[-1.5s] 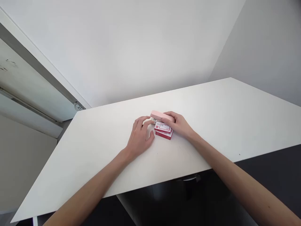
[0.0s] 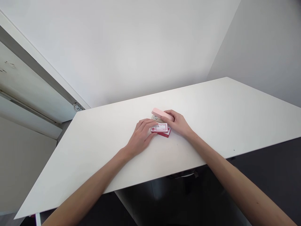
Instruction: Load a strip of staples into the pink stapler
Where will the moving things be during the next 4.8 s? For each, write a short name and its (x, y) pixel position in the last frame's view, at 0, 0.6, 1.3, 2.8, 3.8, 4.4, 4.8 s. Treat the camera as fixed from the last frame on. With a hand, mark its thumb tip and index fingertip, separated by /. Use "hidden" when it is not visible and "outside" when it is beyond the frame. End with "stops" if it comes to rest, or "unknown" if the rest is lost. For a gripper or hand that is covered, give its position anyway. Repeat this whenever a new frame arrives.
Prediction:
pink stapler: (162, 116) (163, 117) (164, 117) (165, 117) (161, 123) (157, 126) (156, 126)
red and white staple box: (159, 128) (112, 130) (107, 128) stops
red and white staple box: (166, 132) (166, 132) (166, 132) (124, 137) (102, 146) stops
red and white staple box: (164, 135) (164, 135) (164, 135) (126, 140) (107, 137) stops
black and metal staple remover: hidden (141, 128) (142, 128) (97, 131) stops
left hand: (156, 133)/(159, 125) (112, 134)/(107, 127) (144, 130)/(148, 125) (128, 143)/(125, 135) (137, 139)/(137, 132) (154, 130)/(150, 133) (155, 133)/(153, 134)
right hand: (162, 117)/(162, 115) (164, 118)/(163, 115) (163, 118)/(163, 115) (165, 119)/(164, 115) (163, 123)/(158, 120) (156, 128)/(155, 125) (156, 123)/(154, 122)

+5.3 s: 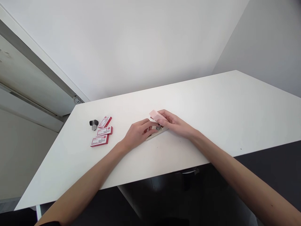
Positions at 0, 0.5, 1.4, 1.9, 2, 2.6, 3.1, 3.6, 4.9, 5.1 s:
pink stapler: (158, 122) (158, 123) (160, 123) (163, 114) (163, 113) (161, 114) (122, 107) stops
red and white staple box: (100, 141) (100, 141) (100, 141) (100, 141) (100, 141) (100, 141) (100, 141) (100, 141) (121, 142) (141, 139)
strip of staples: hidden hidden (151, 121) (140, 117) (140, 117) (142, 118) (145, 119) (139, 115) hidden hidden
left hand: (156, 129)/(157, 128) (156, 130)/(155, 131) (151, 120)/(148, 122) (140, 111)/(138, 114) (140, 111)/(138, 113) (141, 112)/(140, 114) (145, 114)/(142, 115) (139, 111)/(135, 112) (122, 159)/(122, 142) (139, 153)/(142, 140)
right hand: (158, 120)/(153, 118) (159, 120)/(153, 119) (160, 118)/(156, 118) (162, 112)/(160, 108) (161, 113)/(160, 109) (159, 116)/(157, 111) (144, 105)/(143, 102) (140, 116)/(139, 114) (182, 130)/(181, 130) (182, 130)/(181, 130)

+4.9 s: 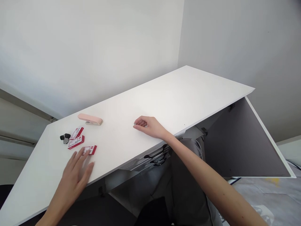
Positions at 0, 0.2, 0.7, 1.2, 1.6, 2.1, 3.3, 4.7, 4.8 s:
red and white staple box: (89, 151) (105, 143) (128, 125) (127, 127) (130, 130) (130, 129) (131, 129) (73, 149) (73, 149)
left hand: (91, 165)/(90, 150) (103, 154)/(106, 143) (127, 130)/(124, 122) (128, 131)/(123, 121) (124, 130)/(121, 124) (118, 128)/(120, 123) (126, 134)/(125, 128) (41, 149)/(43, 159) (43, 145)/(43, 157)
right hand: (134, 127)/(135, 126) (134, 127)/(135, 126) (134, 124)/(135, 123) (132, 124)/(134, 123) (133, 123)/(135, 121) (121, 132)/(121, 127) (136, 116)/(132, 115) (138, 128)/(134, 129) (139, 127)/(134, 129)

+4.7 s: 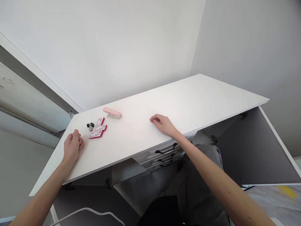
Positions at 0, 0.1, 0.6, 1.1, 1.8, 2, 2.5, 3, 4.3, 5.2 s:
pink stapler: (112, 113) (112, 113) (112, 113) (112, 113) (112, 113) (112, 113) (112, 113) (112, 113) (141, 121) (150, 125)
left hand: (79, 128)/(78, 136) (79, 125)/(78, 135) (84, 126)/(82, 134) (84, 127)/(85, 135) (93, 128)/(91, 130) (92, 128)/(91, 130) (92, 128)/(91, 129) (97, 127)/(95, 127) (139, 120)/(137, 119) (146, 126)/(136, 129)
right hand: (155, 121)/(150, 122) (155, 121)/(150, 122) (155, 120)/(151, 121) (154, 120)/(150, 122) (154, 120)/(150, 122) (154, 120)/(150, 122) (154, 120)/(150, 122) (155, 121)/(150, 123) (149, 121)/(149, 116) (145, 123)/(146, 122)

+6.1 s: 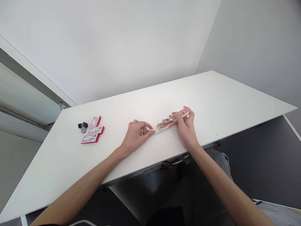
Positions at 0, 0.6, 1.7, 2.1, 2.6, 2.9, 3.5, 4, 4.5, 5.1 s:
red and white staple box: (90, 138) (91, 138) (122, 140) (138, 140) (138, 141) (136, 139) (138, 138) (142, 135) (145, 132) (148, 132)
left hand: (154, 131)/(152, 130) (97, 133)/(89, 127) (126, 144)/(123, 135) (141, 144)/(138, 132) (143, 149)/(141, 136) (142, 147)/(138, 134) (143, 147)/(140, 133) (140, 141)/(140, 131) (137, 138)/(138, 129) (137, 136)/(139, 134)
right hand: (178, 111)/(182, 108) (181, 119)/(183, 112) (180, 123)/(175, 125) (159, 138)/(153, 140) (148, 146)/(141, 140) (147, 144)/(143, 143) (149, 136)/(146, 139) (153, 137)/(152, 140) (156, 134)/(156, 137) (156, 133)/(159, 130)

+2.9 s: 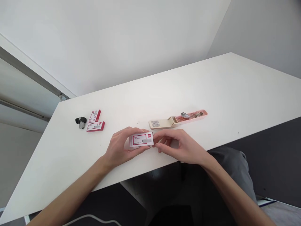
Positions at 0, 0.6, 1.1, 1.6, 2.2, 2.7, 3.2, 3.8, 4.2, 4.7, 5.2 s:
red and white staple box: (142, 139) (144, 138) (149, 134) (153, 130) (157, 131) (154, 140) (154, 142) (129, 132) (117, 120) (108, 115) (107, 115)
left hand: (149, 147)/(144, 132) (149, 147)/(147, 132) (146, 140)/(146, 129) (142, 136)/(143, 126) (143, 135)/(144, 132) (150, 150)/(146, 144) (150, 152)/(148, 146) (123, 123)/(119, 115) (123, 121)/(116, 110) (121, 121)/(118, 114) (137, 118)/(143, 113)
right hand: (156, 146)/(150, 144) (158, 135)/(154, 138) (162, 137)/(161, 140) (166, 134)/(166, 137) (168, 132)/(170, 127) (163, 138)/(163, 130) (161, 141)/(159, 133) (162, 137)/(160, 132) (163, 136)/(160, 133) (162, 137)/(158, 135) (152, 139)/(153, 138)

